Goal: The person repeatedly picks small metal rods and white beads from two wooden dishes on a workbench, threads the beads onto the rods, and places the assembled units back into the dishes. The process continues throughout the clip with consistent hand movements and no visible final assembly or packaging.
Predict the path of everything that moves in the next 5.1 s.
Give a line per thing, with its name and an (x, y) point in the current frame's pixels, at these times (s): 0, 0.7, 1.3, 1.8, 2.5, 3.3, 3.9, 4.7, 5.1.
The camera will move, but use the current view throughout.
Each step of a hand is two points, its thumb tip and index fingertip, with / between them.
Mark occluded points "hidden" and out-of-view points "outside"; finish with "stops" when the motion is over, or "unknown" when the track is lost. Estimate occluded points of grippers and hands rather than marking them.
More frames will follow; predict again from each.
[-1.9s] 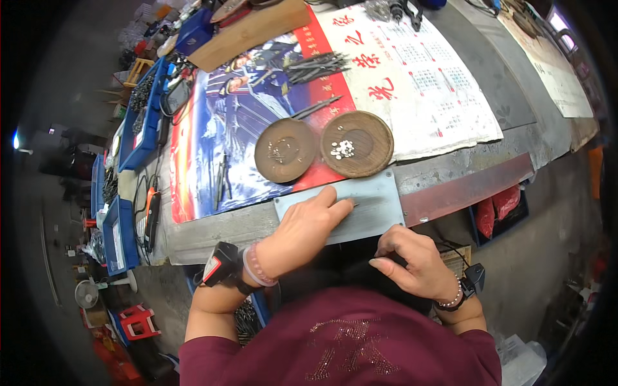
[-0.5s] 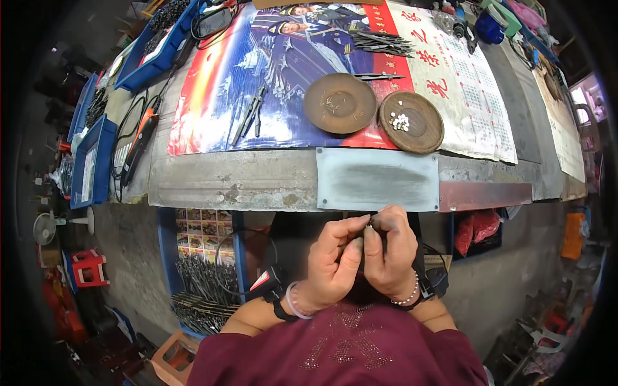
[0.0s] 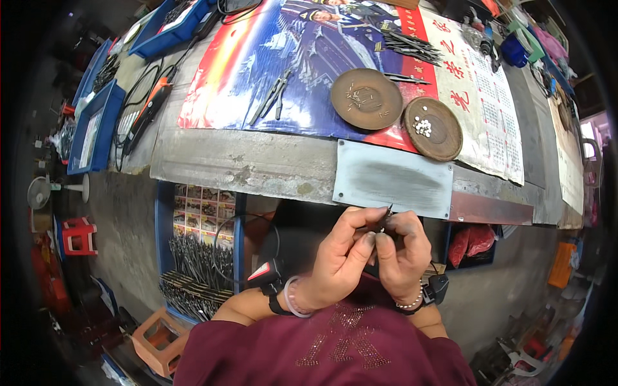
dark metal rod with pointed tip: (383, 220) (382, 230) (267, 96) stops
dark metal rod with pointed tip: (398, 75) (398, 75) (398, 75) (398, 76) (404, 35) (318, 212) (343, 218) (382, 231) (377, 229)
left hand: (373, 242)/(380, 212) (367, 245)/(382, 210) (264, 86)/(262, 82) (385, 78)/(386, 70) (405, 40)/(401, 40) (312, 222)/(319, 209) (341, 225)/(344, 212) (362, 238)/(378, 228) (359, 238)/(372, 230)
right hand: (376, 233)/(386, 226) (376, 224)/(385, 223) (389, 211)/(389, 207) (373, 240)/(379, 234) (394, 255)/(399, 247) (374, 103)/(379, 97) (390, 154)/(395, 146) (390, 225)/(388, 228) (387, 237)/(390, 232)

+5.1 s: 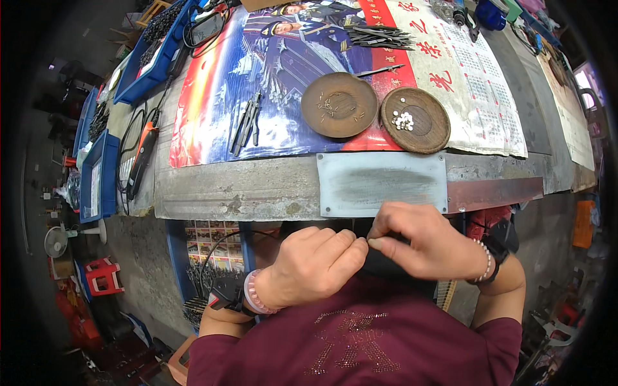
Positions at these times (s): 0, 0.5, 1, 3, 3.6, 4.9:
dark metal rod with pointed tip: (366, 239) (367, 225) (360, 227) (384, 243) (390, 244) (401, 243)
left hand: (351, 250)/(361, 242) (351, 235)/(361, 223) (349, 237)/(356, 225) (376, 263)/(386, 245) (381, 262)/(395, 244) (370, 257)/(375, 237)
right hand: (378, 246)/(381, 240) (420, 134)/(422, 127) (411, 101)/(415, 96) (379, 253)/(394, 245) (386, 242)/(394, 248) (423, 223)/(463, 185)

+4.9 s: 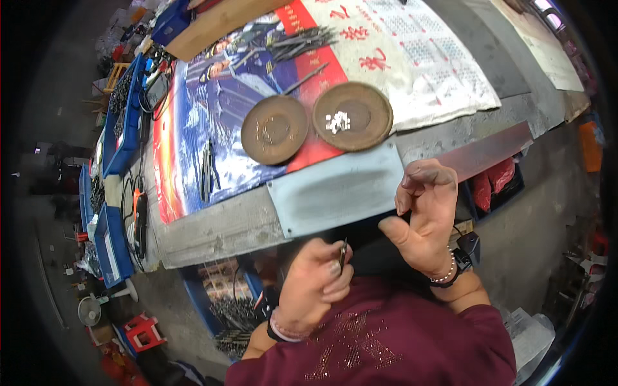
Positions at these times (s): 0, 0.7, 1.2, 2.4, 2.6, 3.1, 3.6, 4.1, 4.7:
dark metal rod with pointed tip: (343, 255) (374, 180) (323, 197) (354, 240) (357, 246) (361, 255) (354, 244) (343, 239) (356, 252)
left hand: (333, 268)/(332, 249) (348, 196)/(372, 177) (296, 212)/(323, 192) (348, 263)/(344, 235) (350, 267)/(348, 242) (350, 275)/(347, 251) (344, 267)/(340, 240) (331, 259)/(327, 231) (344, 275)/(341, 245)
right hand: (375, 224)/(413, 171) (424, 158)/(430, 163) (425, 164)/(433, 166) (334, 243)/(353, 240) (339, 251)/(358, 251) (350, 251)/(359, 251) (346, 249)/(352, 247) (336, 252)/(344, 243) (339, 255)/(349, 246)

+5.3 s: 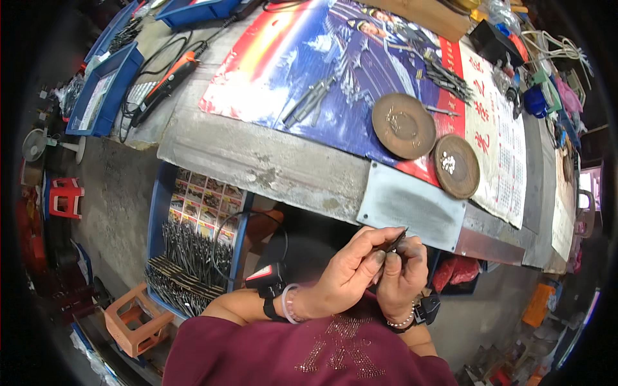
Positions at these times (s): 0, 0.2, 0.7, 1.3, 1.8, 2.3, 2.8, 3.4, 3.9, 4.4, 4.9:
dark metal rod with pointed tip: (396, 242) (388, 221) (304, 95) (303, 98) stops
dark metal rod with pointed tip: (441, 111) (441, 111) (441, 111) (441, 111) (447, 111) (476, 92) (366, 178) (354, 218) (355, 226) (390, 269) (398, 279)
left hand: (378, 255)/(396, 228) (371, 235)/(390, 205) (294, 92)/(299, 80) (439, 115)/(436, 109) (445, 116)/(433, 109) (471, 97)/(462, 102) (351, 190)/(357, 165) (344, 232)/(355, 214) (344, 241)/(354, 224) (377, 273)/(384, 262) (384, 281)/(389, 271)
right hand: (383, 253)/(393, 249) (379, 229)/(382, 228) (436, 224)/(425, 222) (422, 233)/(423, 233) (417, 227)/(421, 227) (419, 226)/(424, 224) (423, 142)/(426, 137) (415, 137)/(415, 130) (428, 123)/(432, 121) (407, 248)/(398, 247) (401, 268)/(387, 255)

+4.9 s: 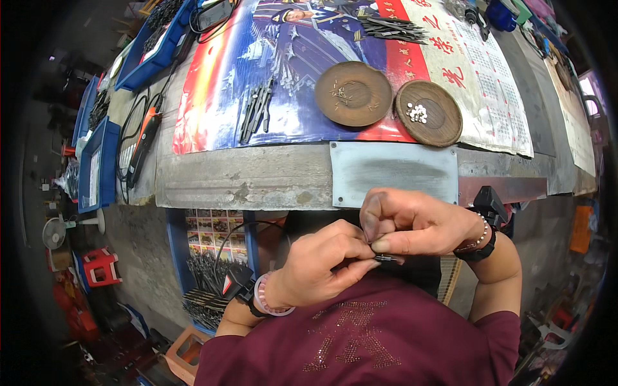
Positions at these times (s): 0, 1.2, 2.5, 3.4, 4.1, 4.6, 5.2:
dark metal rod with pointed tip: (384, 258) (365, 261) (378, 234) (383, 209) (388, 215) (388, 221) (387, 234)
left hand: (374, 262)/(370, 252) (367, 265)/(364, 256) (368, 238)/(375, 227) (371, 225)/(380, 198) (378, 235)/(387, 211) (380, 242)/(387, 221) (378, 254)/(385, 233)
right hand: (378, 247)/(364, 235) (391, 273)/(380, 263) (437, 128)/(440, 123) (391, 224)/(398, 217) (383, 229)/(398, 221) (383, 233)/(393, 222) (406, 201)/(416, 194)

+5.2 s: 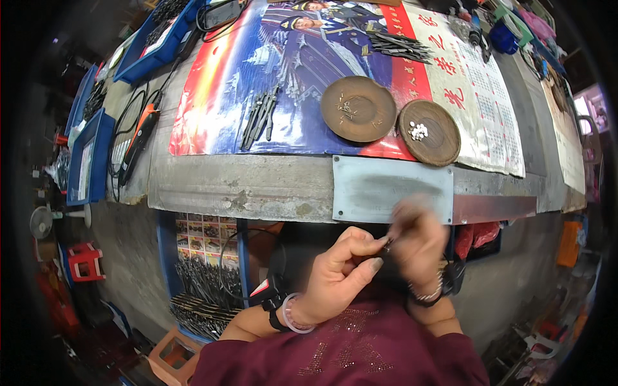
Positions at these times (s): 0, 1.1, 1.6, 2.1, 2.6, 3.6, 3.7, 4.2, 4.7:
dark metal rod with pointed tip: (385, 248) (377, 224) (420, 194) (390, 190) (397, 189) (413, 260) (411, 259) (397, 249) (394, 234)
left hand: (376, 267)/(384, 247) (366, 233)/(377, 217) (391, 198)/(419, 191) (364, 201)/(393, 187) (367, 201)/(398, 188) (399, 271)/(413, 248) (396, 272)/(410, 250) (383, 264)/(393, 242) (384, 256)/(389, 224)
right hand: (404, 217)/(414, 210) (456, 193)/(459, 192) (460, 195)/(464, 200) (463, 202)/(466, 207) (453, 214)/(457, 215) (415, 250)/(416, 252) (412, 252)/(415, 253) (391, 250)/(402, 246) (393, 247)/(399, 242)

